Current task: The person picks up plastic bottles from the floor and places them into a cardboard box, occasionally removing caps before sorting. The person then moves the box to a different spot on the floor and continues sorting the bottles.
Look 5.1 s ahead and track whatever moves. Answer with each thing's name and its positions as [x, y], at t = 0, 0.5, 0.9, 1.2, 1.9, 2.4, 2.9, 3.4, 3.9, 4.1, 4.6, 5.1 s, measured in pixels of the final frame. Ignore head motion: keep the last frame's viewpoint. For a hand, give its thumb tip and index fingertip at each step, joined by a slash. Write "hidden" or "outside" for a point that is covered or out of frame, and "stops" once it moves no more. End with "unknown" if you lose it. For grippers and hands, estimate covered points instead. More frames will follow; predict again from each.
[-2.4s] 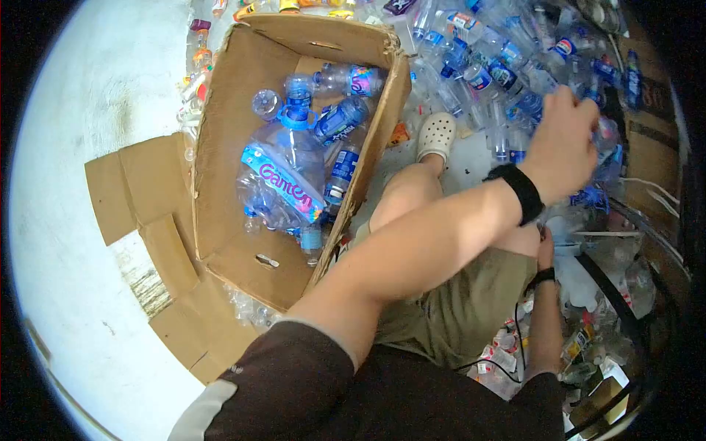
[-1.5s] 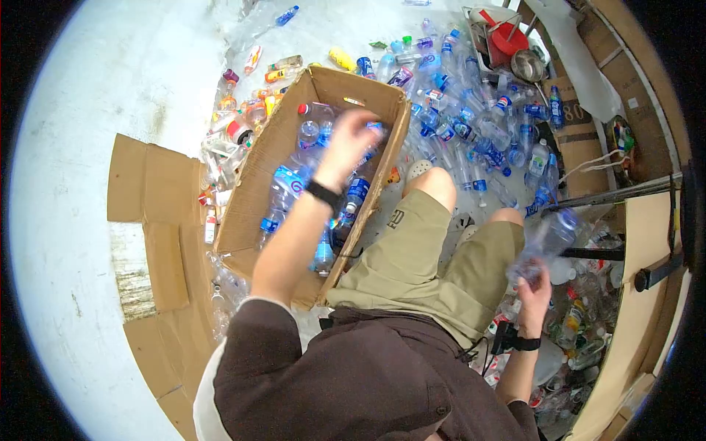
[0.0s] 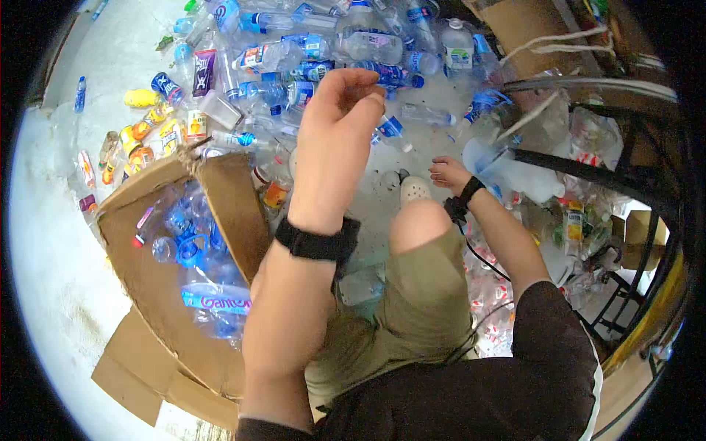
clear bottle with white cap and blue patch: [388, 129] [383, 112] [455, 64] [417, 60] [439, 99] [188, 235] [219, 246] stops
small clear bottle with pink and white label: hidden hidden hidden hidden hidden [540, 235] [431, 412] [250, 376] [250, 384] hidden hidden hidden
left hand: [378, 101]/[380, 84] [370, 92]/[367, 71] [410, 155]/[417, 99] [409, 138]/[382, 89] [456, 133]/[414, 94] [184, 282]/[185, 259] [285, 423]/[264, 399] [262, 386]/[235, 376] [252, 388]/[231, 380] [302, 414]/[287, 403] [474, 210]/[477, 180] [417, 146]/[417, 122]
right hand: [431, 166]/[432, 161] [402, 149]/[407, 147] [481, 127]/[461, 155] [440, 124]/[443, 117] [438, 138]/[447, 118] [561, 249]/[552, 231] [455, 425]/[429, 399] [392, 423]/[371, 397] [480, 351]/[468, 343] [498, 346]/[489, 344] [491, 345]/[482, 338] [467, 143]/[461, 153]

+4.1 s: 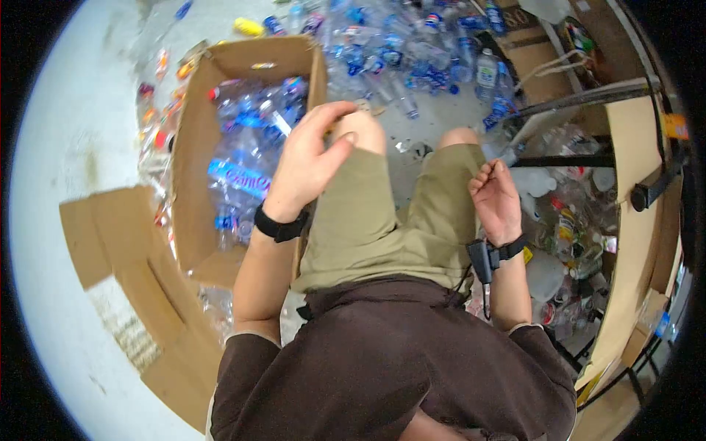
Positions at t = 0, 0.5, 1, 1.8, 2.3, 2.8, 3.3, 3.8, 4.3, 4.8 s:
clear Pepsi bottle: hidden hidden hidden [457, 110] [461, 66] [453, 61] [455, 47] [253, 91] [252, 241] hidden
large Ganten water jug: hidden hidden hidden hidden hidden [508, 104] [519, 122] [543, 140] [387, 86] [235, 201]
left hand: [345, 137]/[347, 107] [475, 80]/[477, 74] [449, 60]/[451, 55] [451, 69]/[456, 59] [458, 60]/[464, 50] [451, 54]/[458, 44] [447, 47]/[450, 34] [219, 131]/[215, 117] [212, 257]/[191, 242] [196, 304]/[153, 236]
right hand: [501, 165]/[494, 164] [491, 112]/[486, 121] [482, 131]/[476, 137] [465, 113]/[458, 118] [476, 87]/[463, 93] [496, 107]/[497, 113] [519, 146]/[515, 145] [548, 204]/[537, 198] [482, 192]/[467, 167] [338, 213]/[336, 213]

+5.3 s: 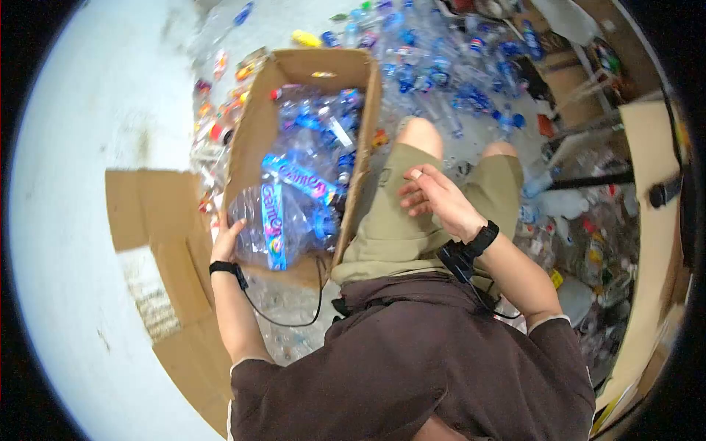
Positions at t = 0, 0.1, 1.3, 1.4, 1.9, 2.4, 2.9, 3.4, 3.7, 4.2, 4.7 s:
large Ganten water jug: [276, 226] [284, 222] [275, 212] stops
large clear jug with green and white label: [522, 78] [522, 78] [522, 78] [507, 118] [497, 96] [484, 59] [479, 47] [487, 61] [485, 68] [484, 76] [268, 135]
small bottle with light blue label: hidden hidden [508, 93] [508, 93] [508, 93] [508, 93] [507, 117] [508, 113] [507, 123] [561, 153] [529, 179]
left hand: [239, 220]/[228, 207] [256, 216]/[238, 202] [495, 70]/[496, 65] [488, 64]/[489, 60] [485, 66]/[483, 54] [486, 70]/[485, 61] [481, 71]/[483, 61] [484, 77]/[485, 67] [486, 74]/[487, 65] [471, 63]/[467, 53] [248, 177]/[240, 172]
right hand: [414, 172]/[405, 179] [440, 170]/[429, 176] [511, 169]/[521, 168] [505, 163]/[519, 153] [494, 132]/[509, 121] [495, 127]/[506, 115] [496, 133]/[512, 137] [499, 123]/[517, 132] [499, 137]/[508, 145] [550, 182]/[548, 176] [529, 214]/[522, 195]

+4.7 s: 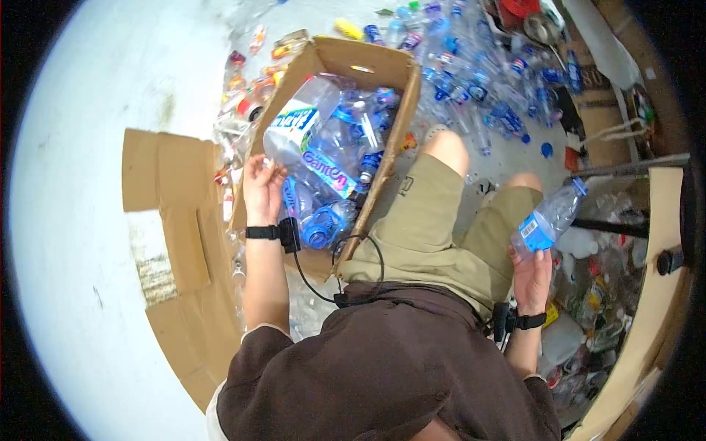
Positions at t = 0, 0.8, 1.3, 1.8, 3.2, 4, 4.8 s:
large clear jug with green and white label: [298, 121] [338, 177] [332, 170] stops
small bottle with light blue label: [548, 218] [512, 208] [335, 147] [310, 140] hidden hidden hidden
slim clear bottle: [481, 132] [481, 132] [481, 132] [481, 132] [485, 133] [514, 94] [514, 89]
blue Mizone bottle: [509, 120] [509, 120] [509, 120] [509, 120] [509, 120] [509, 120] [543, 137]
left hand: [272, 161]/[265, 155] [320, 164]/[305, 140] [326, 138]/[326, 135] [328, 140]/[318, 132] [529, 107]/[528, 101] [530, 106]/[532, 97] [527, 101]/[530, 92]
right hand: [541, 250]/[538, 230] [500, 245]/[509, 214] [460, 226]/[466, 194] [499, 218]/[494, 205] [484, 128]/[484, 135] [523, 141]/[534, 137] [532, 166]/[540, 162]

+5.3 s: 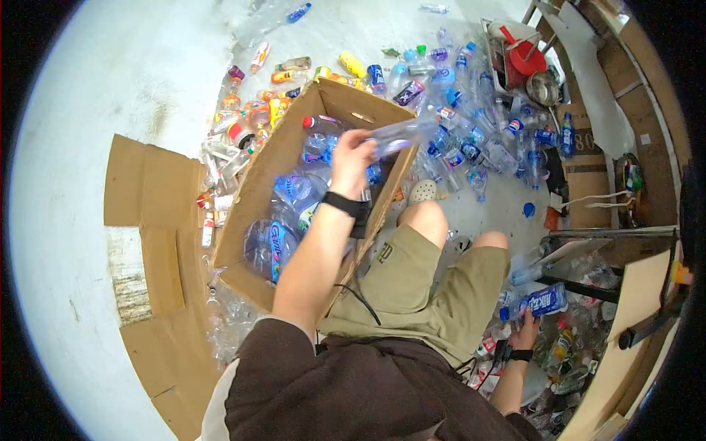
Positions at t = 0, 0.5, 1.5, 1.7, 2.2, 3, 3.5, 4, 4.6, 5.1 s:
open cardboard box: [312, 193] [312, 193] [312, 193] [312, 193] [317, 204] [294, 142] [300, 141] stops
slim clear bottle: [395, 137] [366, 149] [366, 149] [366, 149] [366, 149] [366, 149] [366, 149] hidden hidden hidden
blue Mizone bottle: [537, 303] [551, 273] [343, 130] stops
left hand: [378, 142]/[373, 134] [419, 290]/[429, 246] [267, 257]/[246, 243] [243, 288]/[225, 287] [273, 305]/[272, 292] [267, 229]/[266, 226] [277, 252]/[278, 251] [308, 264]/[311, 261] [312, 265]/[316, 262] [314, 268]/[316, 265]
right hand: [531, 307]/[535, 307] [532, 313]/[537, 292] [491, 312]/[487, 301] [481, 308]/[477, 297] [469, 314]/[465, 302] [491, 316]/[488, 305] [487, 314]/[484, 303] [504, 344]/[503, 332] [505, 344]/[505, 332] [500, 332]/[499, 322]

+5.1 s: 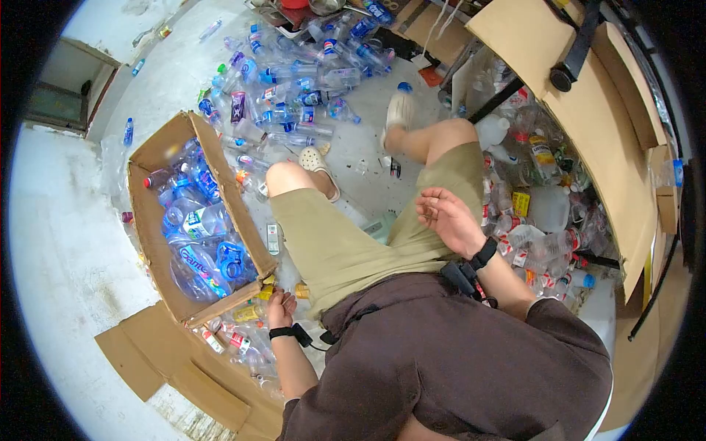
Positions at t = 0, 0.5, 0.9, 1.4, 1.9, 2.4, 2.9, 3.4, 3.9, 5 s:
left hand: [280, 292]/[281, 289] [308, 304]/[303, 299] [305, 293]/[304, 289] [310, 308]/[309, 306] [323, 278]/[324, 272] [320, 233]/[322, 232] [300, 214]/[302, 212] [222, 214]/[221, 205] [277, 181]/[280, 170] [248, 183]/[252, 176]
right hand: [433, 199]/[427, 192] [421, 206]/[413, 201] [434, 216]/[426, 211] [422, 217]/[415, 212] [348, 152]/[343, 152] [299, 133]/[296, 137] [321, 100]/[319, 101] [394, 115]/[384, 115] [403, 122]/[393, 124] [426, 146]/[416, 146]

